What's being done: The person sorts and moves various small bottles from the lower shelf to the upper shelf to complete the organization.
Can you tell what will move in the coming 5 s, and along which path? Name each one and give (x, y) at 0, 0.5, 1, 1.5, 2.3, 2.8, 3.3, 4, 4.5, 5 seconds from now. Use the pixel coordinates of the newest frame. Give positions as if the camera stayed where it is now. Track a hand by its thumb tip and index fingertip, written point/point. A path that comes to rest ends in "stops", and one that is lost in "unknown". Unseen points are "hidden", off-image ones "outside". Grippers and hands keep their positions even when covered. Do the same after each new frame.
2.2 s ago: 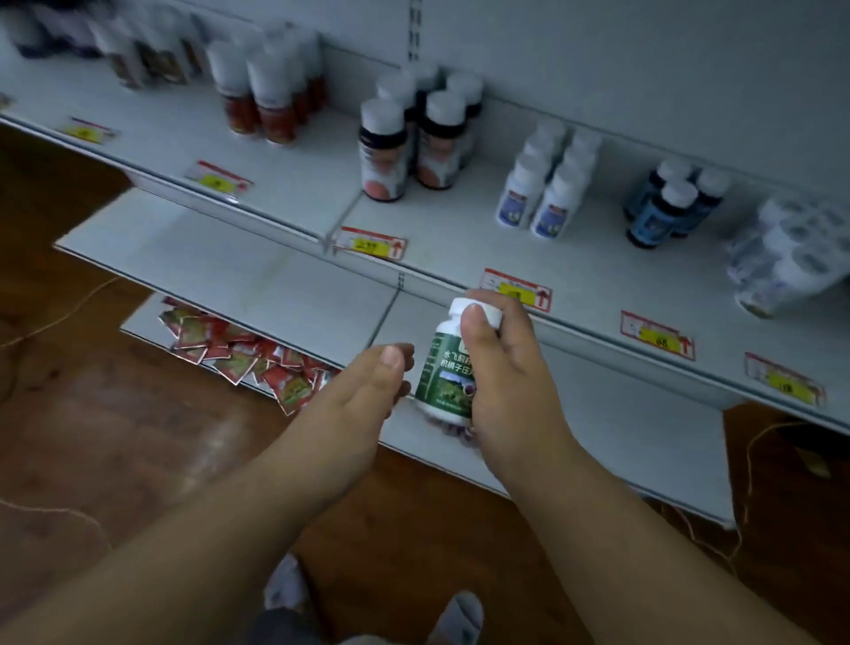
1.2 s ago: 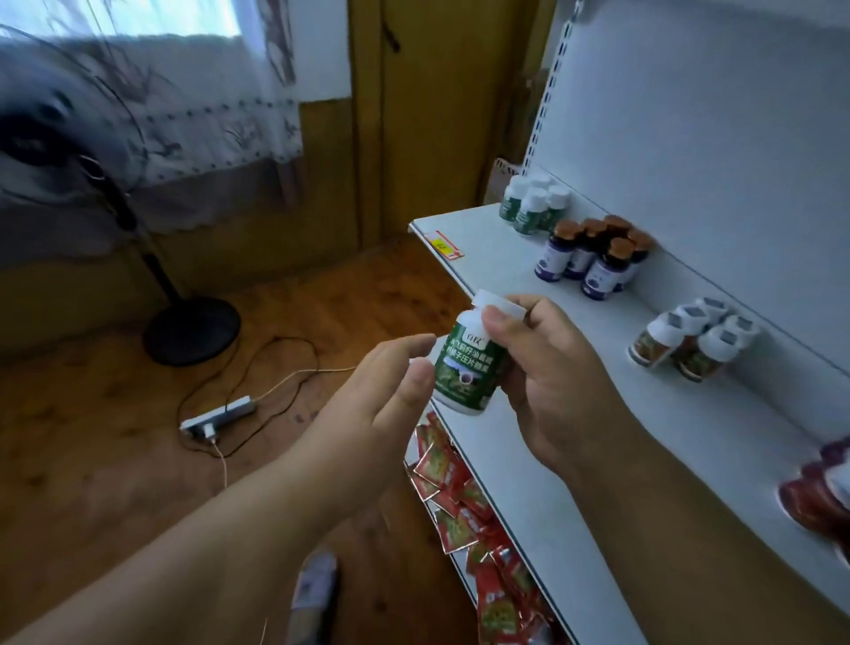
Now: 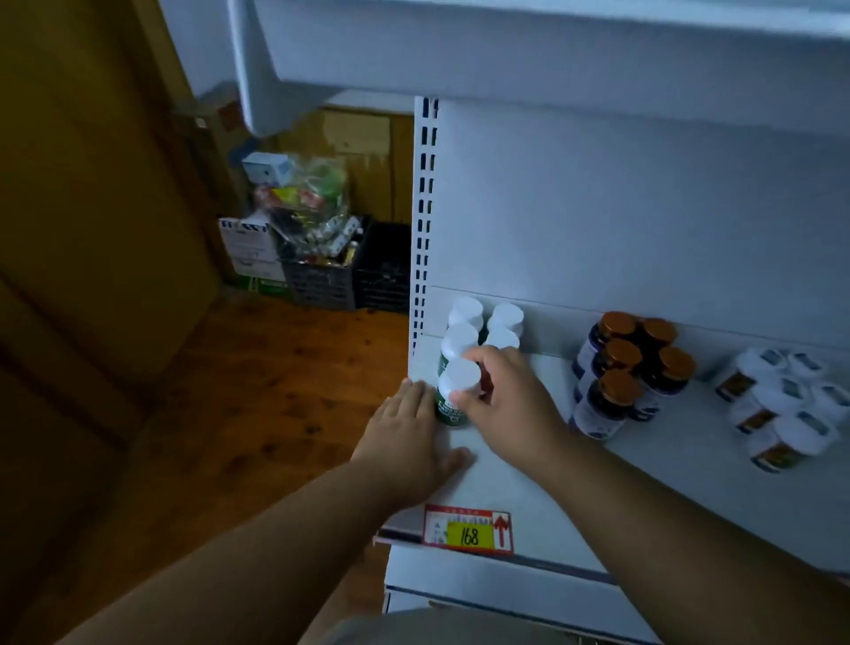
left hand: (472, 444)/(438, 377) (450, 420)/(426, 368) (448, 317)/(460, 339) (450, 323)/(464, 336) (428, 376)/(428, 355) (450, 400)/(441, 378) (457, 415)/(455, 355) (454, 408)/(445, 377) (491, 457)/(485, 421) (599, 463)/(577, 428)
right hand: (451, 388)/(460, 350) (457, 384)/(484, 358) (512, 318)/(516, 320) (509, 320)/(506, 320) (504, 377)/(513, 373) (443, 400)/(464, 384) (493, 379)/(512, 361) (451, 405)/(471, 386) (525, 432)/(537, 412) (646, 443)/(652, 429)

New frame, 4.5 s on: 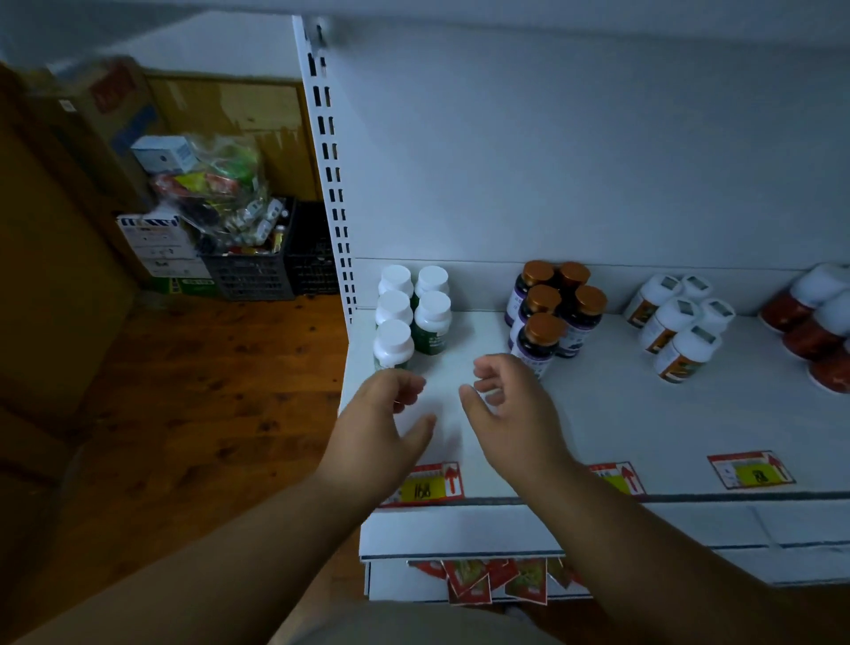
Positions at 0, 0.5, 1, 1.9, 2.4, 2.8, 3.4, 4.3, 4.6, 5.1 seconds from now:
left hand: (434, 414)/(424, 381) (533, 401)/(511, 373) (521, 329)/(515, 320) (535, 296)/(542, 292) (528, 311)/(523, 304) (545, 372)/(531, 348) (549, 391)/(522, 361) (703, 385)/(662, 362) (712, 376)/(674, 316) (702, 374)/(673, 305)
right hand: (463, 386)/(473, 365) (571, 376)/(575, 362) (603, 303)/(598, 310) (589, 283)/(570, 289) (605, 288)/(582, 297) (546, 368)/(560, 350) (567, 371)/(577, 346) (756, 370)/(738, 360) (710, 340)/(722, 304) (692, 343)/(696, 293)

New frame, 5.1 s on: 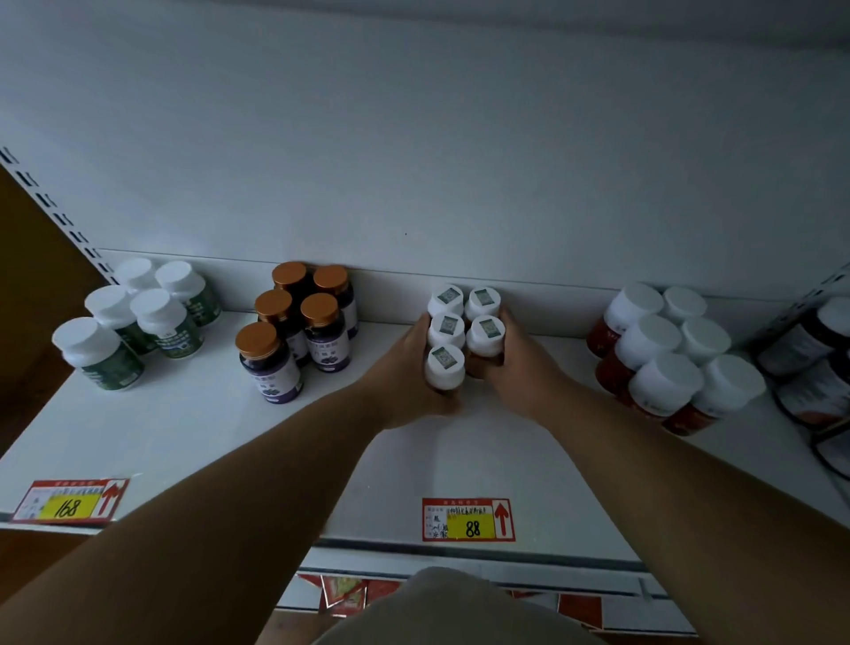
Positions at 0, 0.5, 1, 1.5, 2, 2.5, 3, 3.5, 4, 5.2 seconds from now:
left hand: (458, 403)/(453, 320) (461, 408)/(454, 327) (433, 395)/(424, 372) (451, 439)/(439, 409) (662, 503)/(651, 470) (616, 359)/(602, 354) (643, 327)/(648, 349) (653, 326)/(655, 349) (647, 426)/(620, 393) outside/(802, 365)
right hand: (464, 365)/(474, 309) (461, 369)/(474, 314) (441, 396)/(461, 379) (475, 419)/(497, 402) (681, 491)/(693, 473) (807, 355)/(745, 354) (746, 333)/(676, 331) (739, 329)/(668, 331) (770, 405)/(736, 386) outside

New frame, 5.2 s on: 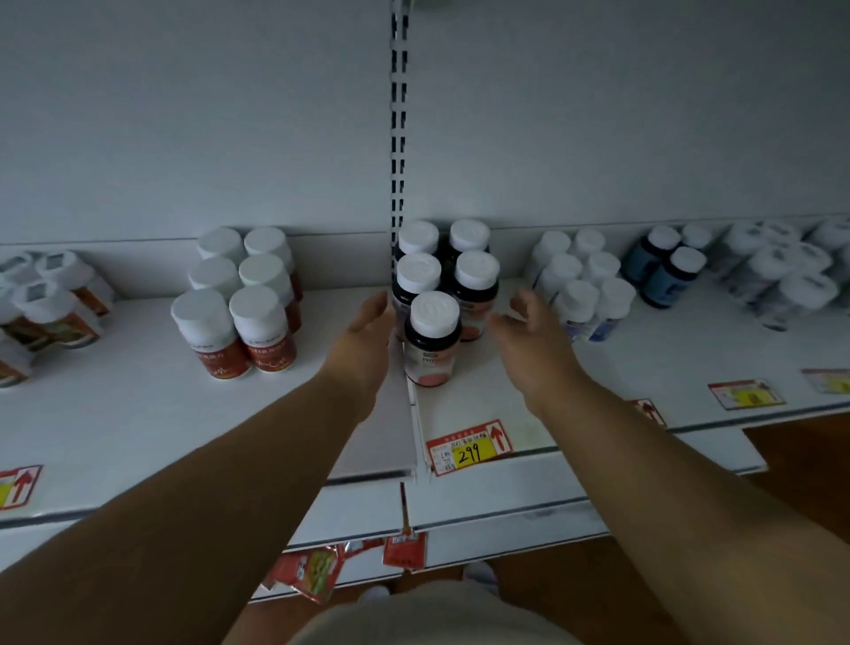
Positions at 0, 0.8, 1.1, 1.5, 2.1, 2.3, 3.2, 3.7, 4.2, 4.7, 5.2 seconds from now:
left hand: (391, 297)/(386, 287) (402, 266)/(413, 272) (392, 269)/(411, 275) (417, 367)/(411, 336) (435, 374)/(411, 335) (412, 390)/(391, 350) (591, 398)/(580, 366) (549, 265)/(536, 274) (559, 254)/(566, 264) (572, 331)/(551, 300) (582, 334)/(554, 302)
right hand: (493, 292)/(505, 284) (495, 242)/(461, 260) (514, 240)/(474, 258) (444, 365)/(459, 336) (431, 371)/(449, 339) (443, 380)/(466, 340) (610, 369)/(620, 342) (649, 243)/(618, 254) (621, 245)/(571, 258) (623, 312)/(612, 293) (598, 330)/(607, 297)

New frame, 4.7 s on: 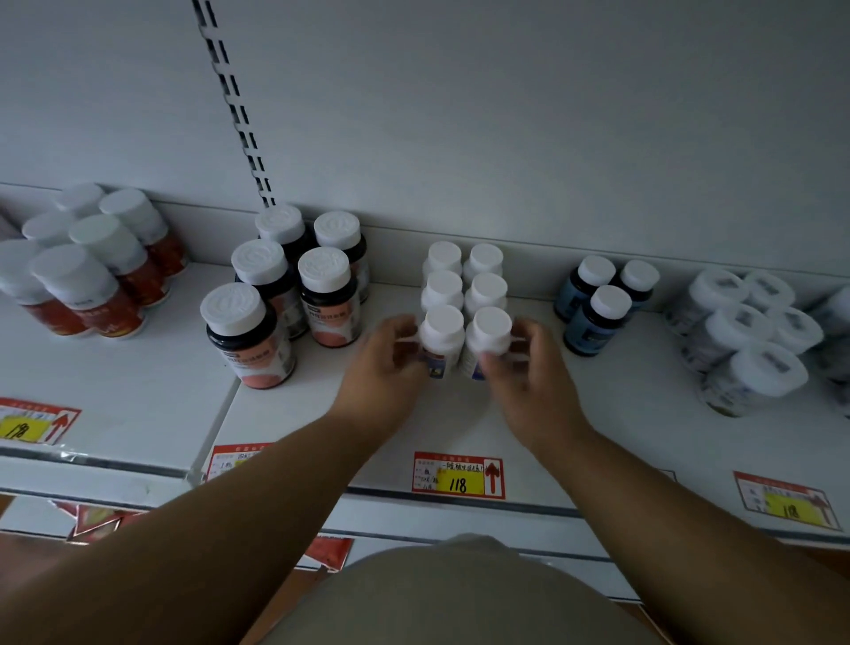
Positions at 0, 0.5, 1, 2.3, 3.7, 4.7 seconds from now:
left hand: (426, 360)/(418, 319) (445, 366)/(425, 323) (448, 409)/(423, 368) (621, 355)/(569, 298) (602, 338)/(596, 308) (676, 436)/(671, 381)
right hand: (483, 349)/(502, 326) (471, 365)/(497, 329) (489, 379)/(520, 335) (632, 320)/(644, 298) (618, 331)/(615, 315) (717, 411)/(720, 378)

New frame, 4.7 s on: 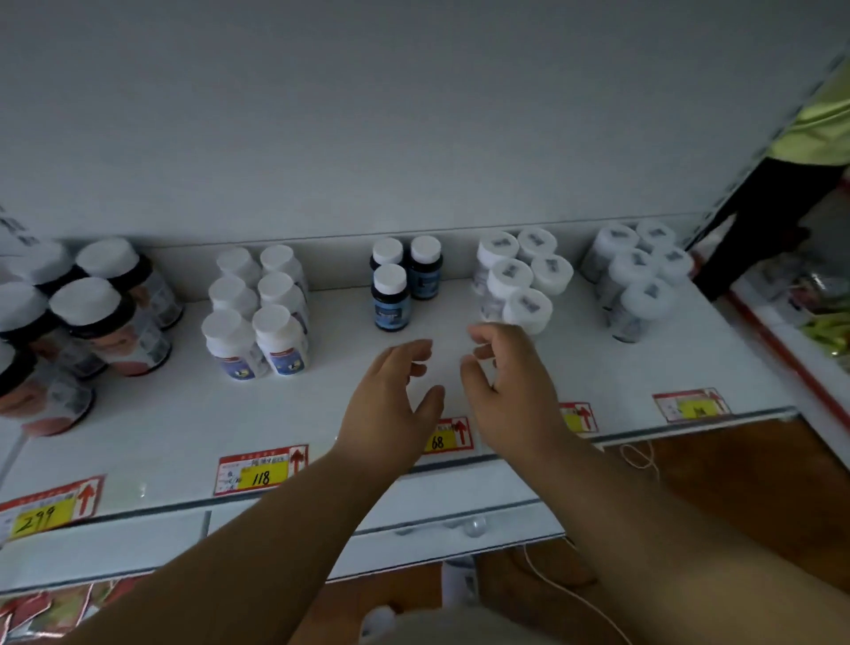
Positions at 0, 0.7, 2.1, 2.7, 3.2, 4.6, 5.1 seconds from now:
left hand: (441, 386)/(433, 339) (486, 283)/(491, 295) (488, 316)/(481, 296) (520, 342)/(500, 317) (515, 363)/(499, 336) (618, 249)/(625, 260) (622, 253)/(616, 248)
right hand: (467, 357)/(472, 328) (573, 263)/(562, 267) (567, 298)/(570, 290) (517, 341)/(528, 312) (546, 343)/(552, 315) (665, 245)/(655, 233) (664, 246)/(660, 235)

